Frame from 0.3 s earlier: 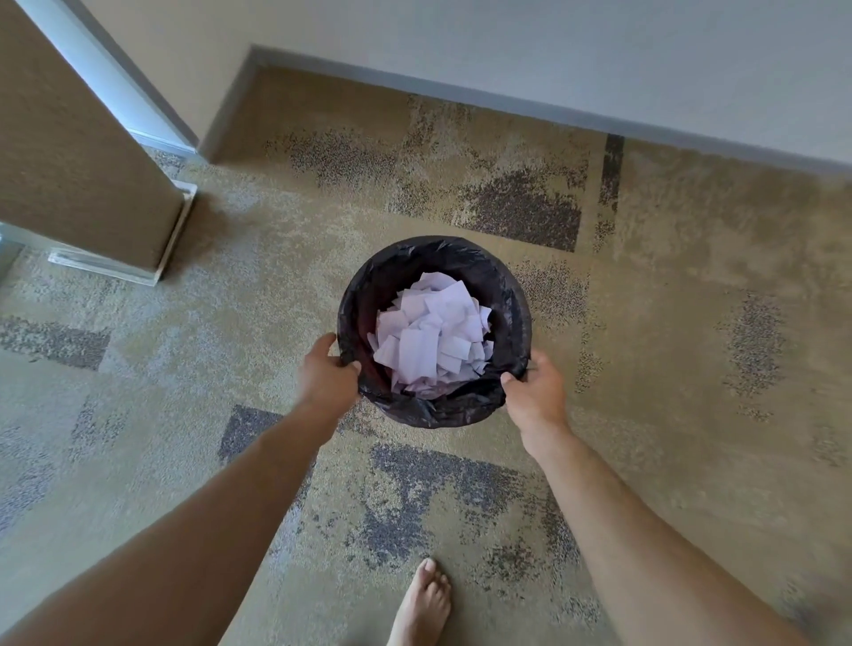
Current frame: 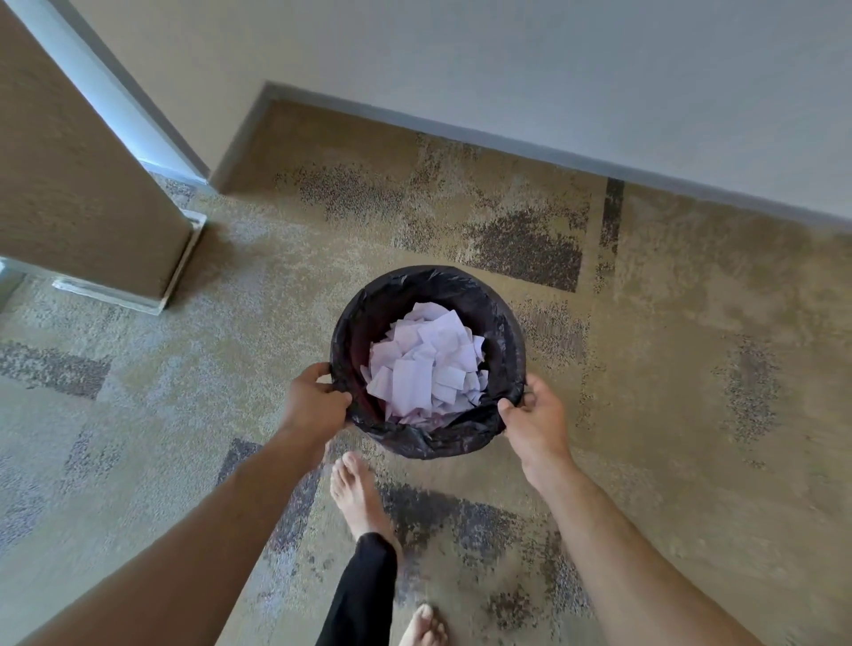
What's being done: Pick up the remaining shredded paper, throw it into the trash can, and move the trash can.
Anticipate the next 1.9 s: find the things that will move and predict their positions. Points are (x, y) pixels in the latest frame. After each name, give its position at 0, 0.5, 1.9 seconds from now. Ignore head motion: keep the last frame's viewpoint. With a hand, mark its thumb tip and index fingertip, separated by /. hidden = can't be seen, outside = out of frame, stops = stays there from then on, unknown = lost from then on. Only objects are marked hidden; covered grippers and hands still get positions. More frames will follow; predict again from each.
black-lined trash can with paper scraps: (429, 361) (358, 195) (324, 61)
left hand: (342, 399)/(343, 370) (279, 239)/(273, 216) (267, 94)/(241, 96)
right hand: (500, 403)/(506, 374) (438, 223)/(440, 199) (392, 58)/(383, 57)

